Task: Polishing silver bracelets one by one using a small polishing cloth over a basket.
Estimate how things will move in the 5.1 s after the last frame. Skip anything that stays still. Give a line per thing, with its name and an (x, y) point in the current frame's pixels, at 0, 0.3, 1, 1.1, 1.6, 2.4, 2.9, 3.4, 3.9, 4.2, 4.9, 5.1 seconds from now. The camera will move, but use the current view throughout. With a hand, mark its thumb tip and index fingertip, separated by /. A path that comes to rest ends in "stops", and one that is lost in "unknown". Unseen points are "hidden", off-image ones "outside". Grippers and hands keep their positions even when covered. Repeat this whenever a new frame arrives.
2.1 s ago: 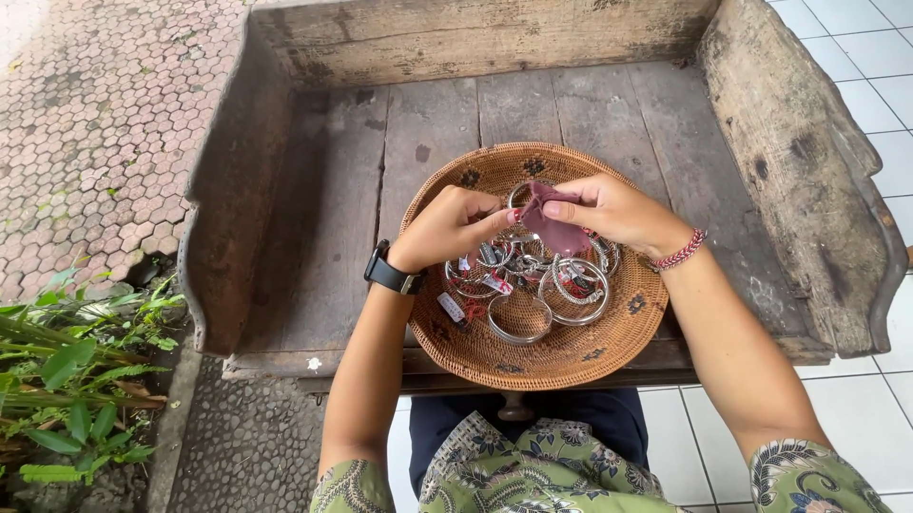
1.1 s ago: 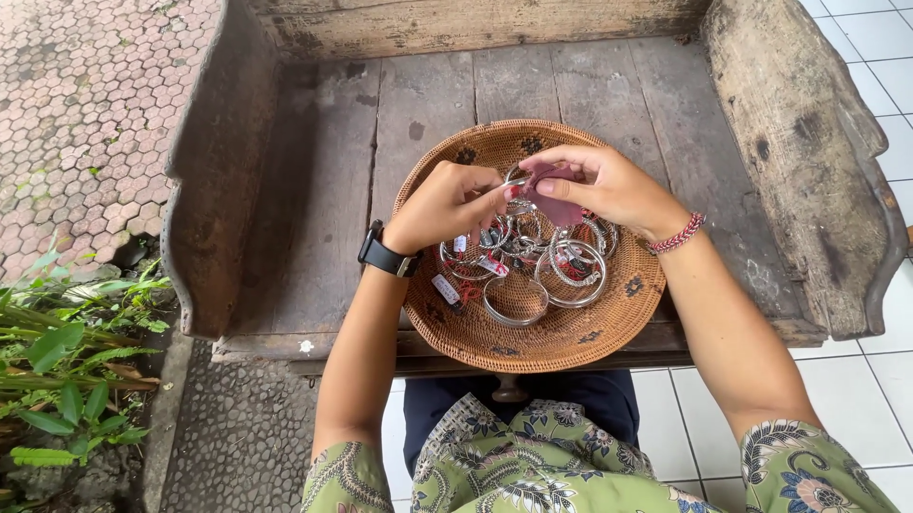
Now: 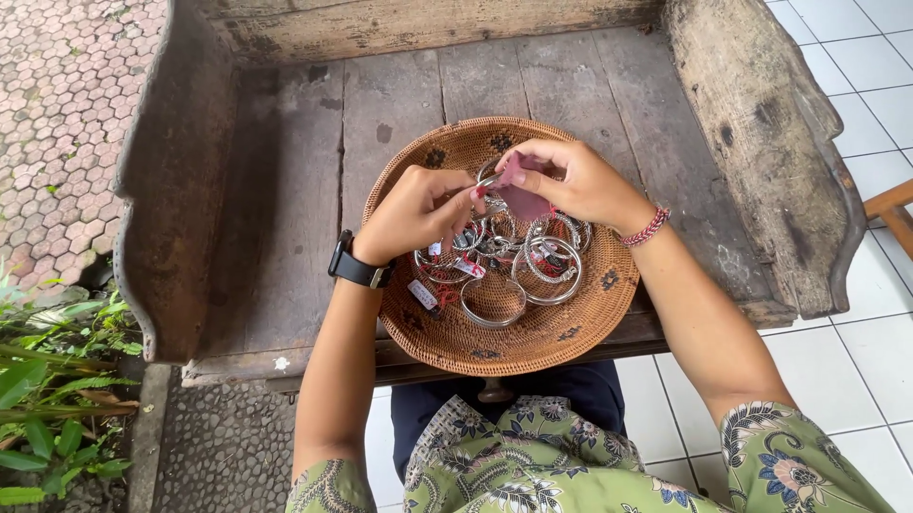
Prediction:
maroon polishing cloth: (521, 190) (519, 190) (514, 184) (516, 199) (532, 225) (527, 207) (520, 190) (522, 196) (522, 184) (514, 188) (511, 206) (511, 200)
silver bracelet with tag: (491, 182) (489, 180) (493, 197) (498, 201) (494, 220) (485, 197) (484, 183) (488, 183) (487, 180) (480, 182) (484, 197) (483, 189)
left hand: (481, 192)/(473, 224) (477, 187)/(473, 216) (485, 214)/(488, 230) (487, 221)/(493, 232) (486, 219)/(498, 225) (479, 197)/(479, 215) (477, 184)/(470, 184) (480, 193)/(476, 196) (477, 183)/(472, 190) (467, 179)/(465, 188) (483, 199)/(483, 204) (478, 191)/(480, 195)
right hand: (504, 176)/(492, 166) (507, 167)/(495, 173) (497, 189)/(491, 171) (501, 202)/(499, 176) (504, 213)/(498, 209) (518, 193)/(513, 205) (513, 188)/(510, 189) (505, 188)/(510, 198) (512, 180)/(511, 186) (512, 185)/(507, 184) (503, 196)/(499, 197) (497, 191)/(495, 186)

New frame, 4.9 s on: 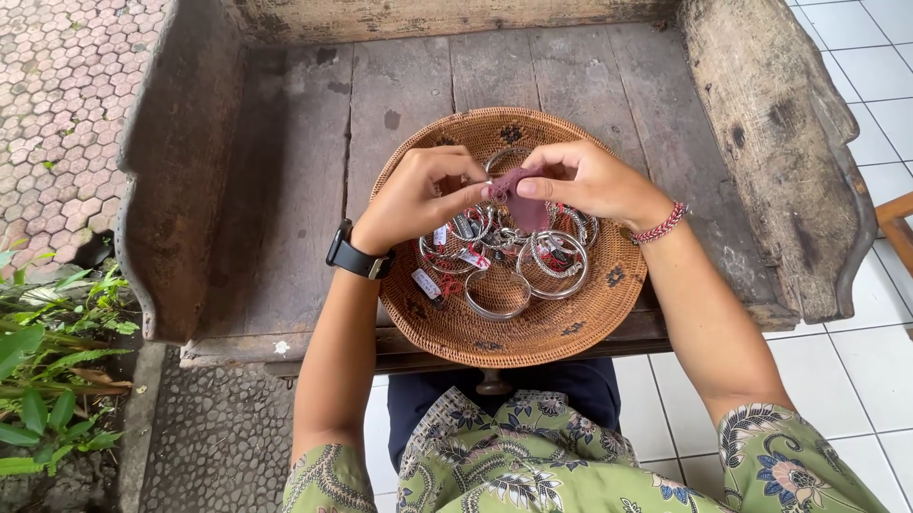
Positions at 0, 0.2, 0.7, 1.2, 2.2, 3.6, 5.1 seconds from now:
silver bracelet with tag: (495, 187) (495, 178) (499, 169) (497, 170) (487, 187) (492, 200) (500, 191)
left hand: (495, 189)/(495, 193) (490, 180)/(492, 184) (483, 171)/(480, 179) (479, 172)/(475, 179) (480, 191)/(478, 189) (491, 215)/(493, 215) (493, 188)/(486, 202)
right hand: (515, 186)/(510, 188) (509, 181)/(506, 176) (529, 169)/(515, 159) (523, 172)/(512, 162) (516, 189)/(513, 190) (511, 197)/(511, 200) (519, 182)/(521, 183)

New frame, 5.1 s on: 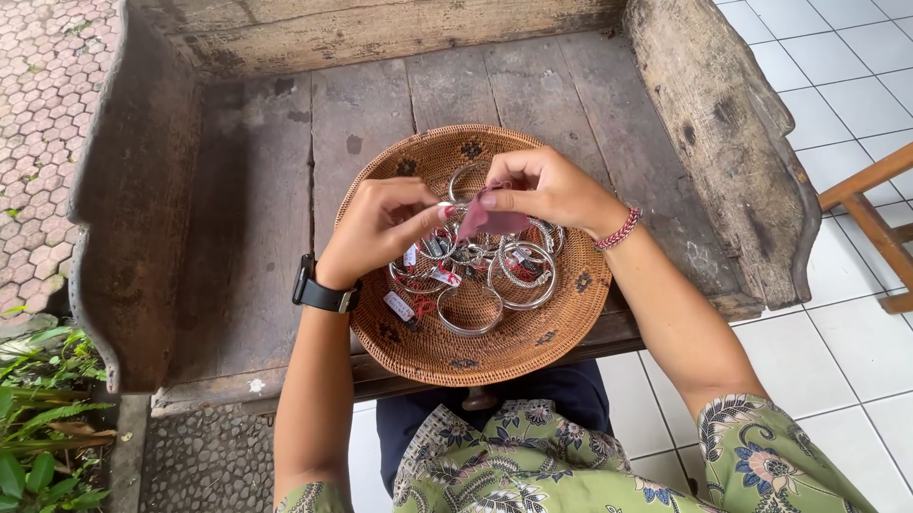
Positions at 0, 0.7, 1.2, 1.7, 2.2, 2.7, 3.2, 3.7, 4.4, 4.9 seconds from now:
maroon polishing cloth: (489, 215) (484, 239) (497, 250) (508, 223) (499, 219) (488, 219) (477, 217) (477, 219) (484, 202) (476, 209)
silver bracelet with tag: (459, 211) (458, 233) (464, 253) (465, 225) (460, 219) (458, 215) (454, 212) (455, 212) (456, 198) (453, 199)
left hand: (451, 209)/(446, 223) (449, 240)/(444, 261) (454, 260)/(445, 281) (447, 237)/(430, 258) (446, 226)/(433, 243) (446, 221)/(432, 238) (450, 217)/(437, 233) (452, 220)/(441, 239) (445, 215)/(444, 229) (440, 213)/(445, 225)
right hand: (477, 200)/(481, 201) (476, 221)/(478, 230) (474, 229)/(481, 244) (491, 205)/(473, 207) (481, 202)/(476, 216) (472, 197)/(463, 205) (468, 205)/(463, 209) (466, 203)/(468, 210) (476, 178)/(461, 181) (473, 194)/(471, 208)

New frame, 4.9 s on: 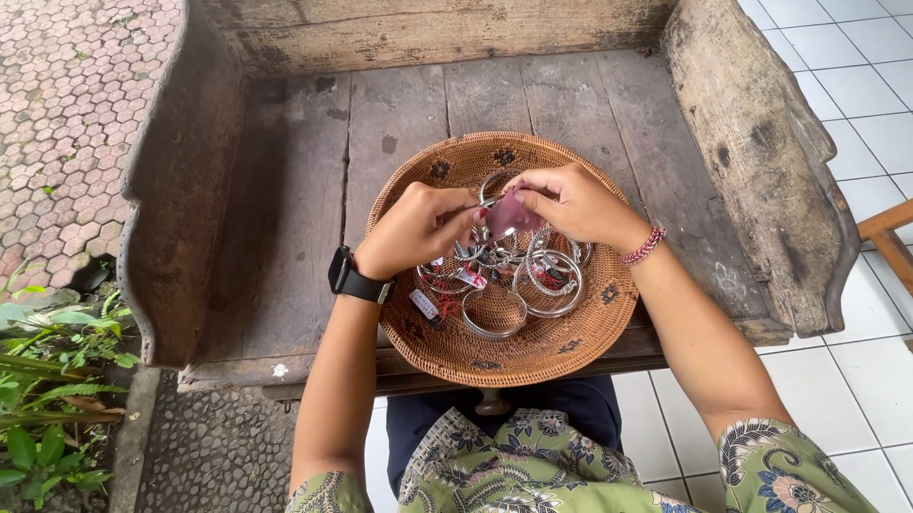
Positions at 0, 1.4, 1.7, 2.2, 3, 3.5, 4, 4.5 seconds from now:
maroon polishing cloth: (512, 215) (512, 226) (510, 219) (509, 226) (516, 227) (509, 235) (506, 227) (509, 225)
left hand: (477, 216)/(480, 228) (482, 222)/(486, 234) (480, 218)/(484, 231) (486, 221)/(489, 232) (484, 211)/(491, 210) (489, 227)/(483, 228) (486, 212)/(463, 223) (487, 207)/(461, 222)
right hand: (511, 200)/(507, 214) (498, 217)/(505, 214) (507, 194)/(513, 217) (501, 208)/(506, 213) (521, 203)/(504, 209) (508, 216)/(501, 218) (508, 204)/(496, 210) (512, 201)/(494, 202)

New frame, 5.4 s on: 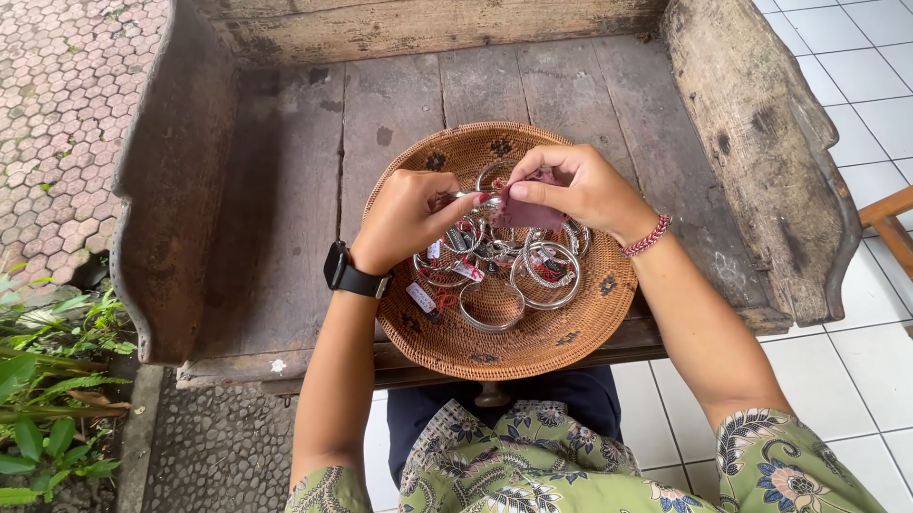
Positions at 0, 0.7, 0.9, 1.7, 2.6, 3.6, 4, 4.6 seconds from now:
maroon polishing cloth: (531, 208) (523, 213) (522, 216) (524, 239) (517, 232) (515, 223) (524, 217) (523, 212)
silver bracelet with tag: (485, 198) (487, 209) (486, 210) hidden hidden (481, 220) stops
left hand: (478, 195)/(455, 212) (483, 212)/(467, 225) (482, 214)/(468, 226) (508, 254)/(470, 260) (489, 237)/(478, 251) (480, 229)/(484, 234) (478, 215)/(480, 227) (478, 220)/(470, 236)
right hand: (513, 191)/(506, 185) (507, 200)/(504, 188) (509, 199)/(508, 185) (497, 231)/(513, 229) (502, 232)/(497, 234) (511, 220)/(500, 225) (519, 211)/(519, 217) (515, 204)/(509, 217)

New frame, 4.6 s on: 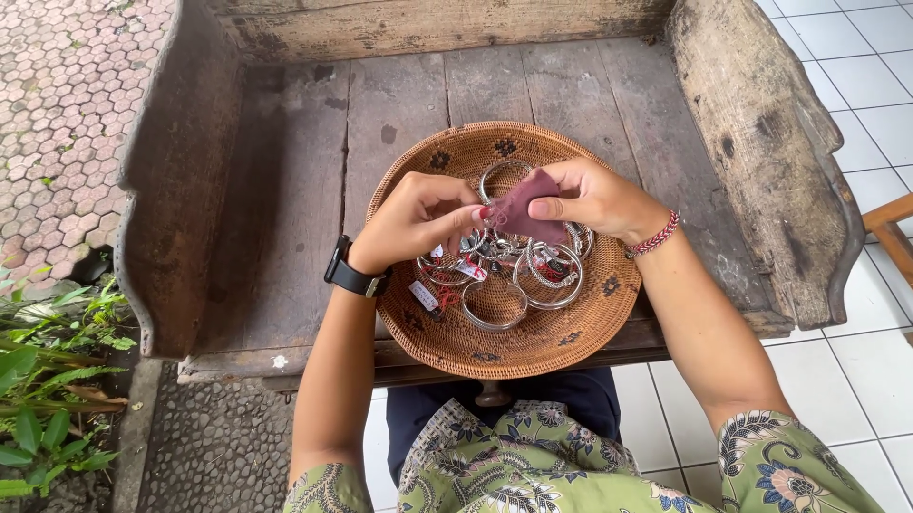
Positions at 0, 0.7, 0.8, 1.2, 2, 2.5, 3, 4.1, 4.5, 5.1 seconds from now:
maroon polishing cloth: (528, 208) (532, 204) (530, 207) (551, 195) (544, 204) (537, 209) (531, 223) (536, 178) (538, 186) (533, 226)
silver bracelet with tag: (486, 214) (493, 200) (497, 220) (498, 202) (499, 210) (497, 214) (495, 219) (500, 200) (502, 215) (492, 235)
left hand: (483, 215)/(474, 231) (481, 206)/(477, 227) (492, 225)/(483, 242) (480, 211)/(480, 238) (484, 218)/(499, 226) (485, 227)/(498, 233) (481, 222)/(499, 225) (485, 232)/(496, 221) (489, 245)/(501, 243) (488, 247)/(499, 247)
right hand: (520, 200)/(514, 213) (530, 194)/(518, 204) (524, 211)/(511, 217) (550, 182)/(532, 192) (542, 192)/(523, 201) (533, 199)/(529, 213) (528, 217)/(518, 224) (528, 164)/(513, 179) (535, 170)/(517, 189) (522, 219)/(519, 244)

